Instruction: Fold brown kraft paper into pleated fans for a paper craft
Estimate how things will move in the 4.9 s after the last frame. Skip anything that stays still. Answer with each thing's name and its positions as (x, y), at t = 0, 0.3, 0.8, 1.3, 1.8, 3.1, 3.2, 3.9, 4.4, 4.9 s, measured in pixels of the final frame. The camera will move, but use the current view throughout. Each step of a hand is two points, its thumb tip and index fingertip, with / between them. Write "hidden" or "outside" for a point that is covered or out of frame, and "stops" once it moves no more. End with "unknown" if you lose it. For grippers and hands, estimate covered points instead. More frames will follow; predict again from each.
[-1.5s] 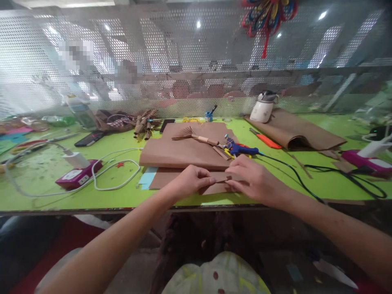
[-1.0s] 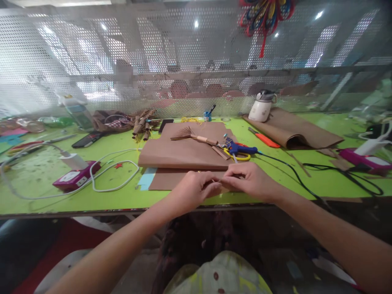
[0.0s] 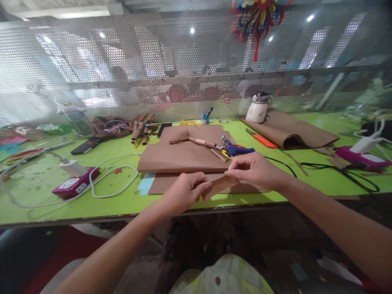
brown kraft paper piece with accordion pleats: (219, 184) (223, 185) (219, 183) (212, 181) (215, 182) (217, 181) (218, 181) (220, 184) (218, 181) (218, 192)
left hand: (214, 185)/(208, 197) (214, 184)/(209, 195) (210, 171)/(212, 176) (211, 183)/(209, 188) (212, 183)/(210, 185) (214, 175)/(207, 189) (216, 178)/(207, 192) (217, 188)/(218, 193) (215, 185)/(215, 188) (211, 193)/(206, 199)
right hand: (226, 175)/(231, 179) (233, 168)/(225, 167) (225, 183)/(223, 184) (217, 183)/(215, 186) (218, 183)/(219, 186) (227, 183)/(229, 186) (228, 184)/(230, 187) (222, 184)/(224, 188) (220, 185)/(217, 186) (223, 190)/(226, 192)

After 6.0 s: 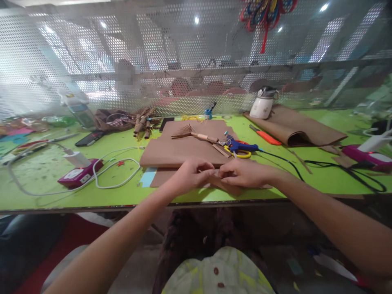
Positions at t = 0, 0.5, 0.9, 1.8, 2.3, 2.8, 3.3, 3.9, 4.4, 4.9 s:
brown kraft paper piece with accordion pleats: (222, 181) (212, 179) (215, 177) (217, 181) (220, 182) (220, 182) (222, 182) (220, 181) (218, 186) (220, 183)
left hand: (216, 174)/(216, 177) (207, 178)/(207, 182) (212, 178)/(211, 182) (206, 179)/(208, 183) (219, 180)/(212, 195) (223, 183)/(221, 191) (224, 184)/(221, 190) (215, 184)/(211, 191) (212, 187)/(208, 196) (211, 185)/(208, 194)
right hand: (225, 181)/(225, 185) (219, 179)/(220, 182) (219, 179)/(220, 182) (230, 182)/(232, 185) (231, 183)/(232, 188) (223, 182)/(224, 188) (225, 181)/(226, 186) (225, 178)/(230, 183) (226, 182)/(231, 189) (234, 174)/(224, 174)

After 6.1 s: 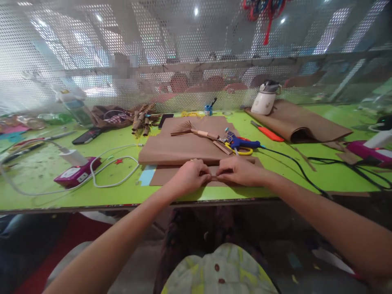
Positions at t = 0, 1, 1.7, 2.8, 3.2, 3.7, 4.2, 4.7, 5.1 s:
brown kraft paper piece with accordion pleats: (214, 176) (218, 175) (219, 181) (222, 162) (216, 146) (204, 142) (208, 146) stops
left hand: (210, 176)/(210, 180) (215, 178)/(215, 181) (206, 181)/(207, 186) (220, 163)/(222, 175) (212, 152)/(216, 157) (203, 146)/(209, 141) (202, 152)/(208, 145) (202, 149)/(207, 145) (202, 150)/(205, 141)
right hand: (219, 178)/(218, 179) (221, 178)/(223, 182) (230, 179)/(232, 183) (239, 166)/(229, 163) (227, 146)/(221, 135) (215, 140)/(215, 144) (220, 146)/(215, 143) (220, 149)/(214, 141) (220, 143)/(214, 142)

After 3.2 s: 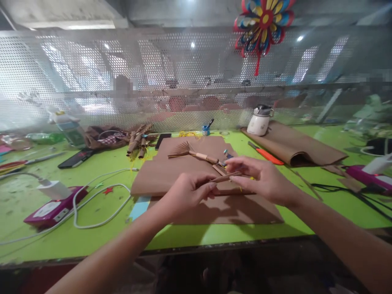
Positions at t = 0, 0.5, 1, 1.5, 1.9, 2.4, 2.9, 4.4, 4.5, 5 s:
brown kraft paper piece with accordion pleats: (220, 179) (207, 173) (212, 177) (213, 176) (211, 175) (213, 173) (214, 174) stops
left hand: (217, 186)/(221, 191) (207, 178)/(212, 171) (205, 184)/(212, 175) (206, 181)/(210, 175) (205, 181)/(208, 171) (207, 177)/(208, 182) (205, 175)/(207, 183) (207, 183)/(208, 170) stops
right hand: (233, 180)/(225, 166) (219, 171)/(219, 175) (224, 178)/(219, 174) (225, 180)/(218, 172) (225, 174)/(218, 172) (223, 174)/(218, 170) (225, 180)/(219, 168) (222, 181)/(219, 174) stops

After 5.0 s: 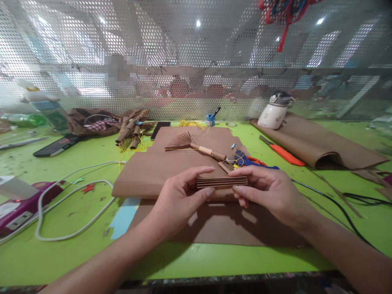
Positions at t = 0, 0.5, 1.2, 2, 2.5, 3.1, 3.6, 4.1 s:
brown kraft paper piece with accordion pleats: (222, 181) (222, 182) (223, 184) (221, 189) (221, 220) (204, 187) (200, 180) (199, 180)
left hand: (215, 190)/(214, 171) (218, 191)/(216, 178) (214, 184)/(216, 188) (217, 192)/(217, 209) (233, 219)/(227, 238) (210, 182)/(215, 186) (210, 184)/(213, 181) (211, 182)/(211, 179)
right hand: (236, 191)/(229, 178) (235, 191)/(229, 180) (234, 192)/(228, 181) (233, 189)/(229, 186) (228, 212)/(217, 198) (237, 173)/(240, 180) (236, 178)/(240, 183) (234, 174)/(231, 177)

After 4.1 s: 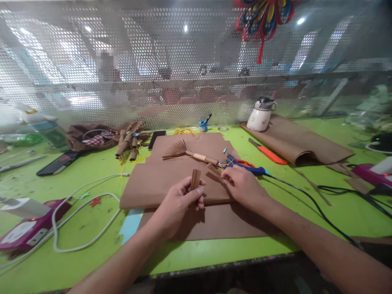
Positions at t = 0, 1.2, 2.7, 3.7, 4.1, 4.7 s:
brown kraft paper piece with accordion pleats: (195, 187) (185, 188) (179, 185) (190, 186) (194, 190) (211, 206)
small pleated brown paper fan: (217, 177) (204, 183) (209, 183) (218, 176) (217, 175) (218, 172)
left hand: (205, 188)/(205, 185) (201, 183)/(202, 194) (194, 178)/(200, 187) (185, 174)/(199, 176) (194, 181)/(201, 182) (210, 191)/(222, 199)
right hand: (226, 178)/(224, 181) (210, 194)/(210, 196) (221, 193)/(221, 196) (222, 179)/(227, 181) (220, 177)/(218, 179) (211, 187)/(213, 191)

